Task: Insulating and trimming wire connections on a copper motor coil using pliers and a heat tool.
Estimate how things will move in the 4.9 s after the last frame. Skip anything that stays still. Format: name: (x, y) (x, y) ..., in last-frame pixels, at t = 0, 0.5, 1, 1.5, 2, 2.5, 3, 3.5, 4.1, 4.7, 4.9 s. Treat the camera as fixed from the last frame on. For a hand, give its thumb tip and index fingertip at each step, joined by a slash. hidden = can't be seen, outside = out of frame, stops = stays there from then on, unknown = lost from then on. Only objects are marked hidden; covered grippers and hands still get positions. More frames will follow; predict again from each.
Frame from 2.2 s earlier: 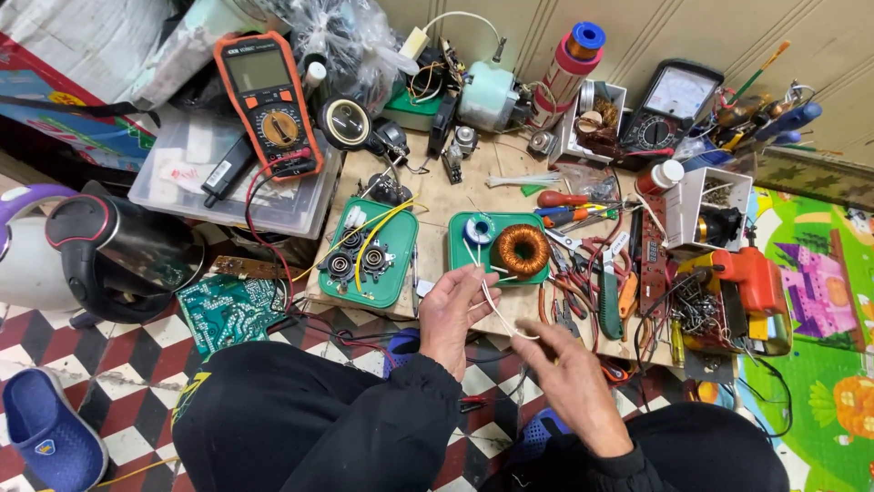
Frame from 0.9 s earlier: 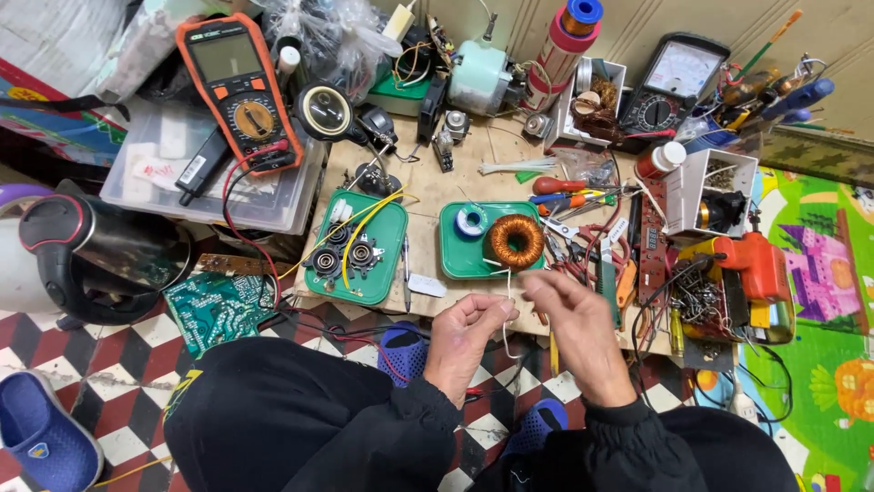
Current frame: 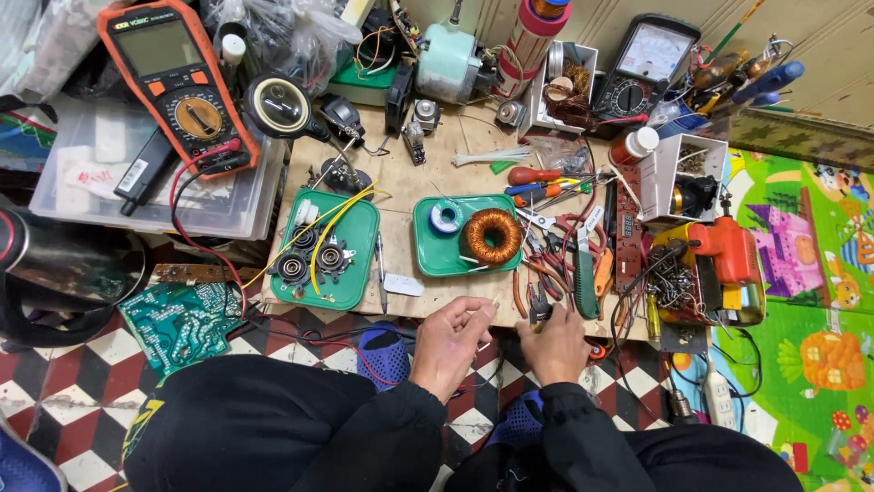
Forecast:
white insulated wire: (478, 317) (478, 318) (469, 311) (461, 306) (461, 311) (462, 313) (464, 303) (466, 307) (473, 318) (474, 322) (480, 330)
yellow-handled pliers: (541, 309) (541, 313) (533, 327) (523, 334) (509, 338) (512, 337) (520, 335) (524, 333) (546, 333) (552, 263) (552, 263)
left hand: (489, 314)/(493, 311) (490, 316)/(495, 309) (492, 310)/(493, 306) (484, 303)/(487, 301) (492, 309)/(491, 309) (491, 308)/(490, 310) (491, 310)/(491, 303) (492, 312)/(492, 308) (493, 312)/(498, 309) (494, 321)/(497, 320) (502, 330)/(502, 328)
right hand: (518, 326)/(555, 306) (530, 329)/(555, 308) (541, 325)/(536, 316) (520, 348)/(496, 349) (510, 361)/(488, 352) (511, 359)/(499, 327) (531, 373)/(528, 309) (535, 362)/(535, 313) (545, 341)/(549, 310) (533, 332)/(533, 291) (525, 343)/(524, 315)

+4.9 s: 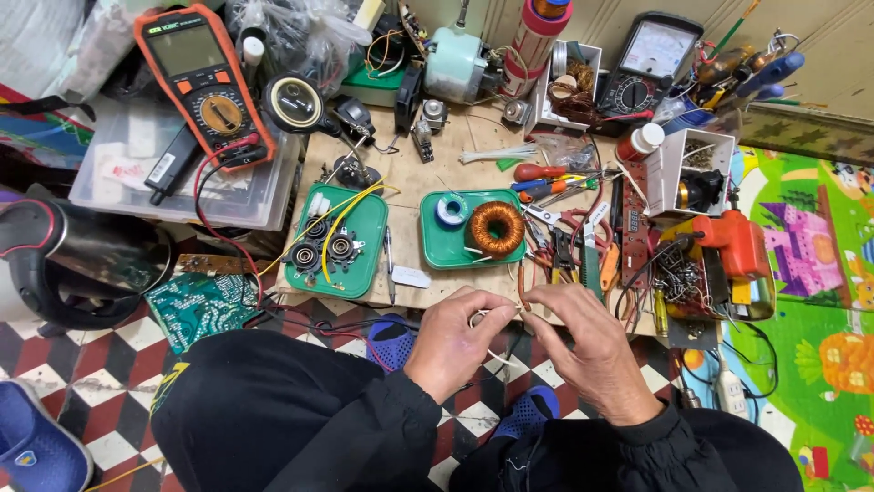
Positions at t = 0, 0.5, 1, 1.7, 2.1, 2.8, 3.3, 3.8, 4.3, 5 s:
white insulated wire: (486, 313) (528, 313) (528, 322) (534, 320) (509, 339) (570, 247) (572, 251) (578, 265) (555, 261) (534, 213)
left hand: (508, 314)/(509, 312) (513, 318)/(512, 316) (513, 325)/(503, 323) (516, 320)/(500, 319) (514, 307)/(511, 311) (483, 280)/(484, 282) (478, 253)/(466, 247) (486, 245)/(451, 240) (504, 260)/(504, 265) (511, 246)/(459, 270)
right hand: (529, 324)/(528, 297) (548, 321)/(542, 311) (546, 323)/(547, 333) (569, 301)/(560, 304) (526, 324)/(512, 320) (572, 270)/(566, 266) (575, 270)/(566, 263) (578, 288)/(570, 282) (555, 285)/(549, 278) (545, 229)/(539, 224)

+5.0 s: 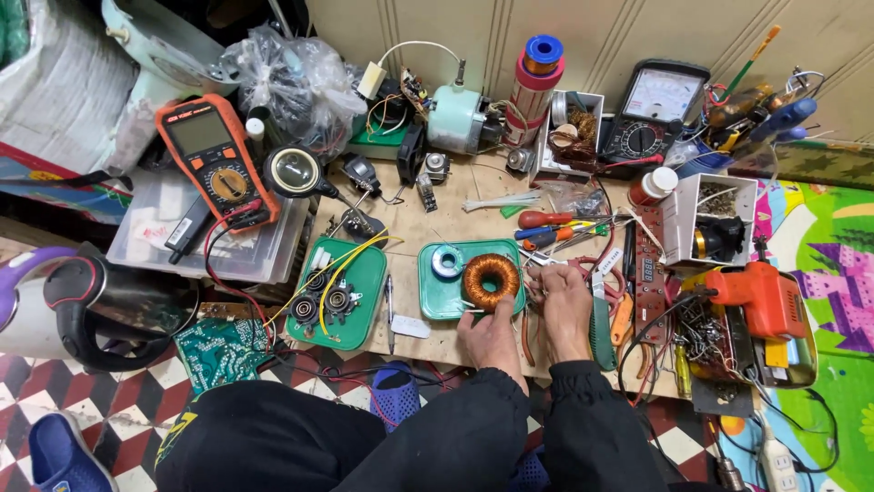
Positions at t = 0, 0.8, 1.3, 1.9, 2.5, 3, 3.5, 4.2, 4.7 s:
white insulated wire: (534, 258) (534, 274) (528, 282) (505, 264) stops
copper toroidal coil: (490, 280) (480, 286) (454, 302) (429, 299) (419, 317) (480, 293) (495, 300) stops
green utility knife: (601, 323) (601, 323) (601, 323) (592, 277) (584, 282) (587, 368) (582, 401) (691, 379) (655, 337)
left hand: (510, 292)/(463, 313) (490, 283)/(451, 296) (461, 308)/(419, 303) (407, 311)/(423, 290) (399, 327)/(413, 308) (472, 292)/(472, 278) (488, 300)/(479, 281) (479, 285)/(471, 263) (517, 318)/(504, 298)
right hand: (546, 274)/(541, 269) (534, 291)/(526, 289) (551, 299)/(549, 294) (582, 286)/(601, 278) (578, 295)/(600, 271) (610, 344)/(581, 309) (591, 364)/(572, 333) (636, 346)/(615, 341) (574, 314)/(564, 322)

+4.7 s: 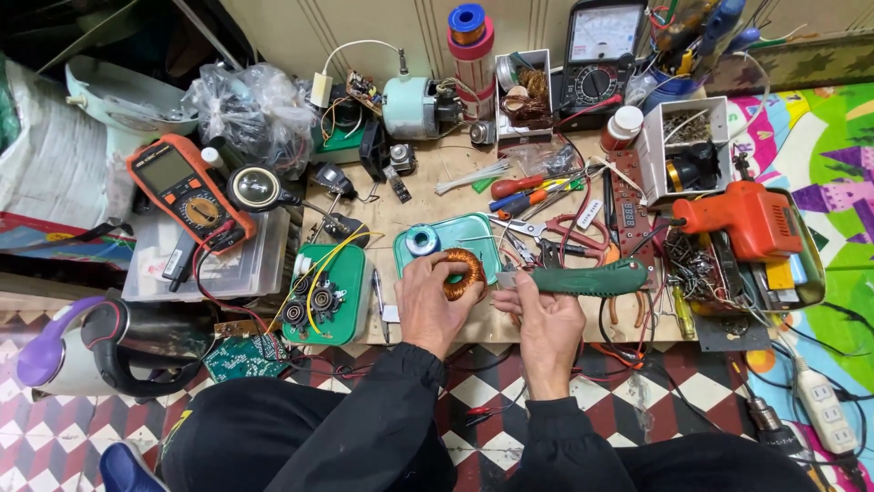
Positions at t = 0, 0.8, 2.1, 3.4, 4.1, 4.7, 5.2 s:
green utility knife: (580, 280) (554, 276) (546, 269) (543, 274) (542, 279) (539, 267) (542, 266)
right hand: (521, 274)/(517, 283) (500, 281)/(503, 289) (485, 267)/(474, 279) (489, 285)/(490, 274) (486, 293)/(486, 281) (484, 286)/(488, 283) (489, 286)/(491, 285)

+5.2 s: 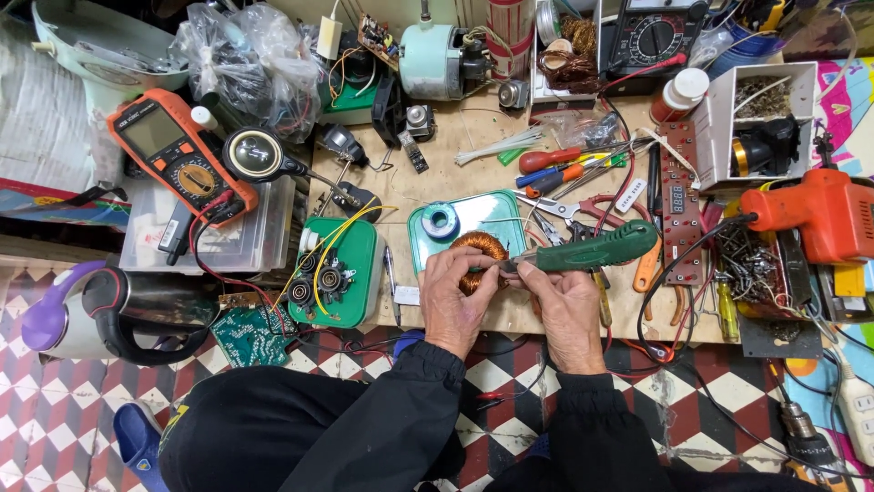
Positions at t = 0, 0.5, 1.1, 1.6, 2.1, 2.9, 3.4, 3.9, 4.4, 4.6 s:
green utility knife: (590, 250) (589, 248) (590, 245) (590, 245) (596, 259) stops
right hand: (525, 267)/(526, 266) (526, 265)/(532, 266) (526, 266)/(527, 263) (531, 249)/(526, 252) (526, 257)/(529, 254) (541, 248)/(529, 260) (530, 258)/(530, 256) (545, 250)/(532, 262) (533, 253)/(530, 257) (538, 248)/(524, 258)

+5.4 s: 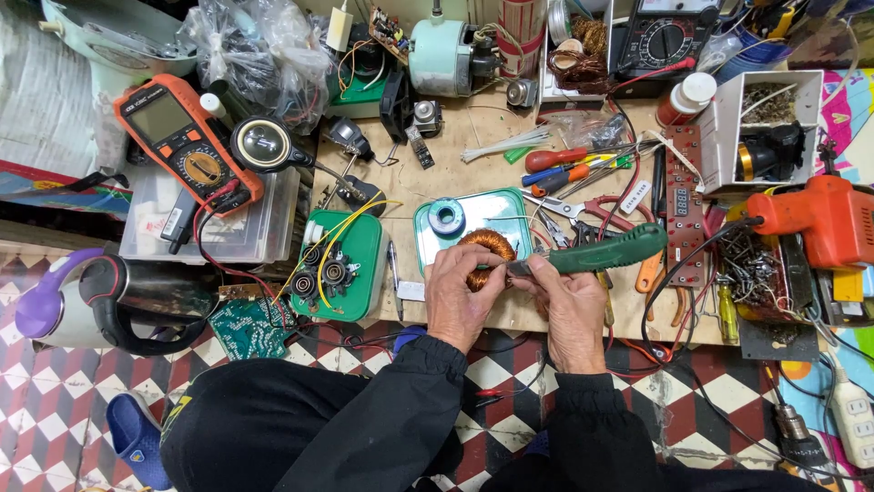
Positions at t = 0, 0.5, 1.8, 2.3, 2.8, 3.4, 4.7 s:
right hand: (538, 263)/(540, 263) (536, 261)/(540, 261) (531, 266)/(534, 256) (528, 273)/(530, 264) (530, 267)/(529, 260) (546, 263)/(541, 265) (563, 331)/(583, 306)

